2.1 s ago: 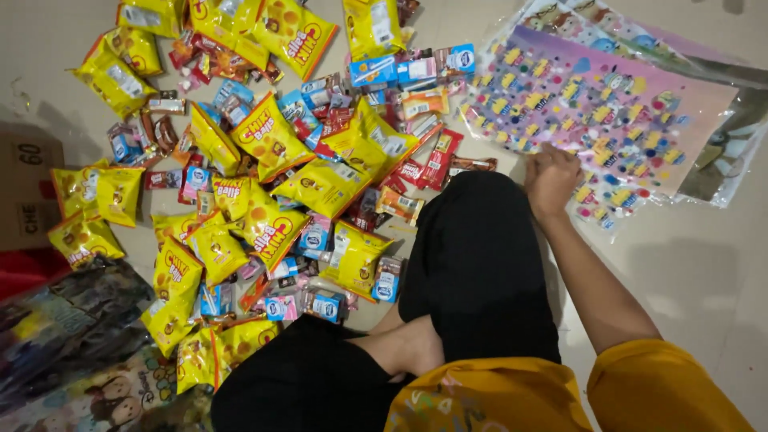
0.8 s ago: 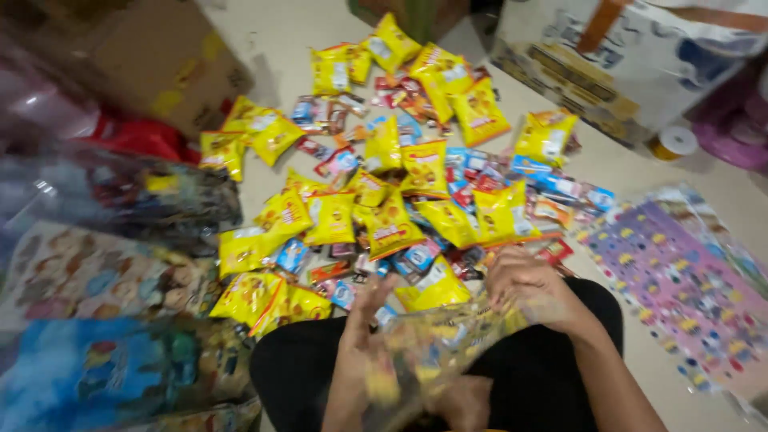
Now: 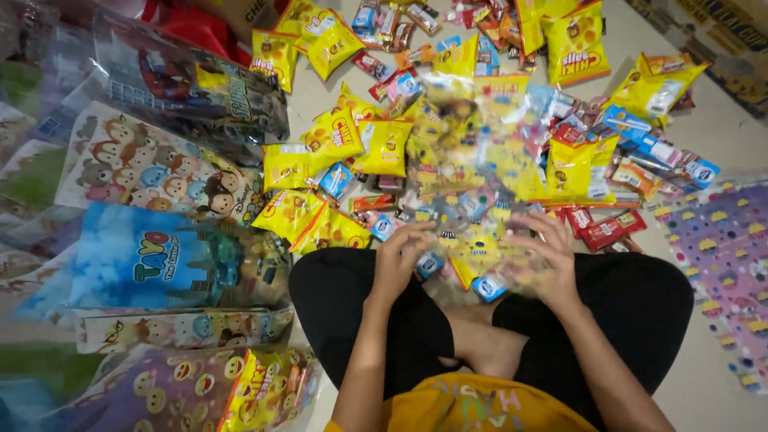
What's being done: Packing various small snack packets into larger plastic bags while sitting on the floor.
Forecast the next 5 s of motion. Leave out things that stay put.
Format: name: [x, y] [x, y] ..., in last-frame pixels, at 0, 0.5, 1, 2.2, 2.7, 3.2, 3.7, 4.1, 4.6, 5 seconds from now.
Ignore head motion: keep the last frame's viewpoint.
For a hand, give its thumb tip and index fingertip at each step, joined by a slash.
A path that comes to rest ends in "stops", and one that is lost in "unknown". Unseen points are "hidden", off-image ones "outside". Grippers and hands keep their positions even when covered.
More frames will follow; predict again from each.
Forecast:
clear cupcake-print plastic bag: [470, 180] [461, 189] [455, 196] [450, 212] [438, 208] [424, 201] [410, 192] [406, 185] [400, 193] [397, 192]
small blue milk carton: [490, 286] [490, 286] [490, 286] [490, 286] [492, 281] [537, 277] [426, 245] [416, 243] stops
left hand: [432, 240]/[431, 243] [427, 240]/[422, 228] [438, 252]/[426, 225] [428, 271]/[444, 237] [412, 263]/[419, 226] [405, 259]/[413, 221] [404, 262]/[412, 226] [393, 257]/[403, 220] stops
right hand: [500, 267]/[506, 240] [494, 255]/[505, 243] [480, 255]/[489, 245] [484, 264]/[481, 242] [491, 295]/[511, 259] [566, 271]/[525, 265] [435, 266]/[441, 242] [432, 235]/[433, 234] [517, 216]/[506, 215] [534, 230]/[527, 216]

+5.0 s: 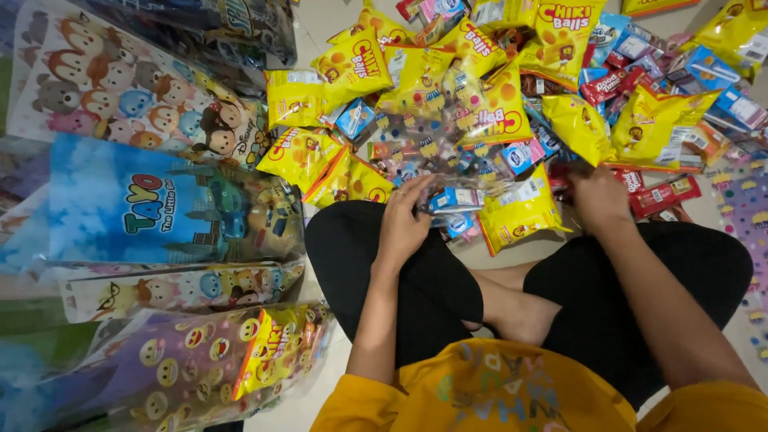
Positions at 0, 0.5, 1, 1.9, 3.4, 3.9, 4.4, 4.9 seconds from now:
red Good Time cookie packet: [562, 182] [549, 209] [458, 202] [462, 201] [457, 204] stops
orange and white snack packet: [591, 195] [591, 195] [591, 195] [542, 191] [487, 193] stops
right hand: [574, 191]/[567, 176] [516, 202]/[522, 193] [503, 202]/[497, 202] [532, 197]/[550, 178] [555, 200]/[557, 190] [489, 198]/[489, 185] [483, 244]/[476, 245] [469, 246]/[467, 236]

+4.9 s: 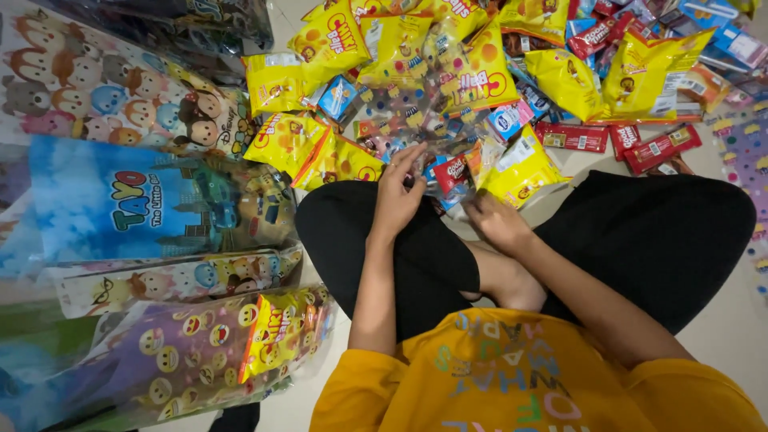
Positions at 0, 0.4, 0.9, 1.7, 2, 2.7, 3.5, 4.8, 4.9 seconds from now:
clear cupcake-print plastic bag: [420, 118] [420, 115] [419, 111] [422, 106] [424, 106] [431, 103] [431, 103] [443, 112] [441, 129]
orange and white snack packet: [703, 86] [703, 86] [703, 86] [703, 86] [703, 86] [703, 86] [703, 86] [736, 73] [762, 89]
yellow Chiki Balls bag: [566, 83] [566, 83] [566, 83] [618, 31] [609, 33] stops
yellow Chiki Balls bag: [522, 169] [522, 169] [522, 169] [522, 169] [522, 169] [536, 169] [515, 184] [495, 196] [495, 196]
right hand: [468, 216]/[465, 206] [479, 193]/[475, 186] [469, 170]/[465, 170] [605, 102]/[617, 66] [555, 175]/[567, 142] [532, 175]/[541, 153] [519, 191]/[535, 173] [701, 87]/[744, 69] [752, 79]/[752, 81]

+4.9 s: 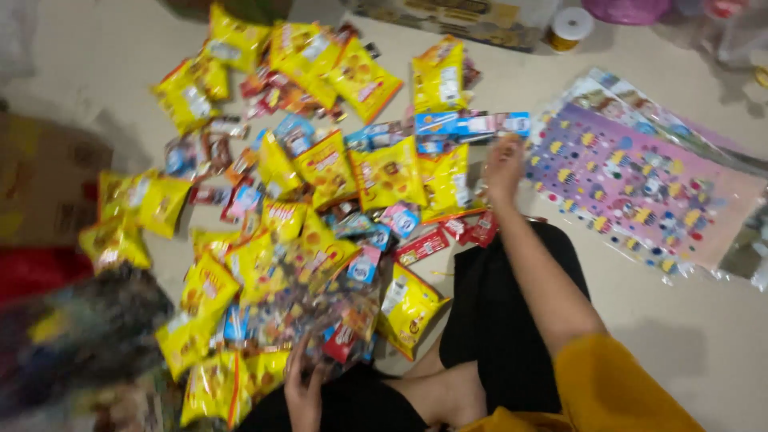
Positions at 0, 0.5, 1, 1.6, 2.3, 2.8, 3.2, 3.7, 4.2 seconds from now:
clear cupcake-print plastic bag: [318, 306] [288, 308] [277, 319] [280, 315] [278, 319] [279, 314] [278, 322] [270, 318] [268, 316]
red Good Time cookie packet: [341, 342] [337, 350] hidden hidden hidden hidden [326, 349] [323, 353] [317, 351]
orange and white snack packet: [506, 149] [324, 341] [317, 342] [321, 341] [323, 344] [320, 338] [377, 258] [408, 239] hidden
yellow Chiki Balls bag: [410, 310] [410, 310] [410, 310] [415, 318] [415, 357] [396, 340] stops
left hand: [321, 365]/[306, 338] [327, 364]/[306, 338] [317, 368]/[300, 341] [319, 360]/[299, 333] [320, 363]/[301, 336] [317, 367]/[298, 340] [313, 363]/[298, 335] [313, 369]/[294, 340] [309, 370]/[291, 339]
right hand: [499, 142]/[504, 140] [346, 348]/[334, 318] [336, 343]/[344, 325] [424, 331]/[392, 288] [433, 364]/[409, 344] [335, 349]/[336, 321] [377, 263]/[387, 252] [407, 251]/[423, 232] [392, 234]/[392, 225]

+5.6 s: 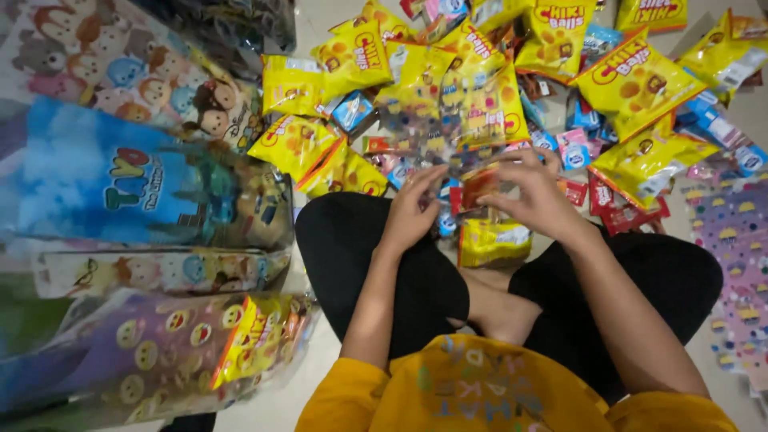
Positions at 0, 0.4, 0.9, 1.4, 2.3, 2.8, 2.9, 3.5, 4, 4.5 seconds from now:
clear cupcake-print plastic bag: [444, 134] [443, 140] [446, 141] [441, 132] [438, 130] [443, 128] [441, 125] [449, 128] [458, 115] [513, 80]
yellow Chiki Balls bag: [494, 240] [494, 240] [486, 261] [555, 176] [493, 191] [485, 188] [486, 186] [486, 184] [477, 150] [518, 65]
red-orange wafer packet: [480, 186] [464, 198] [465, 200] [453, 197] hidden hidden hidden hidden hidden hidden
left hand: [436, 205]/[448, 171] [437, 207]/[450, 172] [436, 207]/[453, 175] [437, 204]/[452, 175] [426, 202]/[448, 176] [429, 198]/[444, 175] [428, 194]/[442, 172] [434, 191]/[444, 177] [421, 164]/[408, 136] [385, 2]/outside
right hand: [475, 204]/[481, 189] [535, 194]/[531, 168] [499, 278]/[497, 243] [568, 207]/[572, 165] [519, 199]/[520, 175] [505, 199]/[507, 174] [504, 196]/[507, 173] [506, 184]/[514, 180] [535, 147]/[534, 144] outside

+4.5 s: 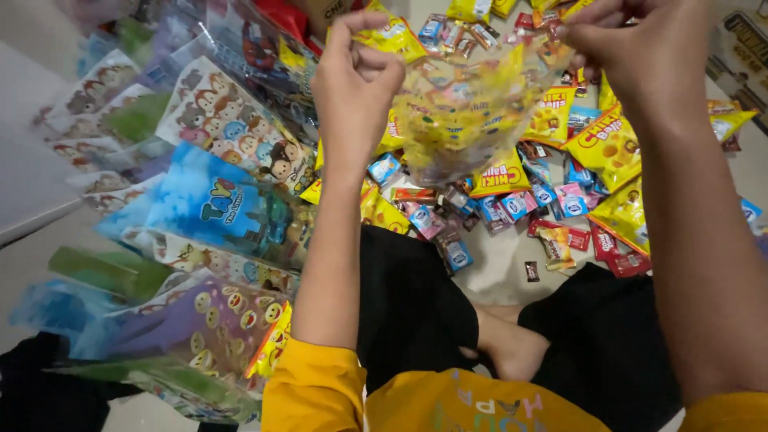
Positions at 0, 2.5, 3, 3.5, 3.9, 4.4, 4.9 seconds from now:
clear cupcake-print plastic bag: [744, 304] [744, 304] [744, 304] [759, 325] outside [720, 207] [561, 168]
left hand: [391, 66]/[384, 28] [187, 376]/[175, 383] [507, 360]/[509, 363] [509, 332]/[514, 338] [514, 326]/[519, 333] [518, 243]/[509, 209] [475, 189]/[489, 189]

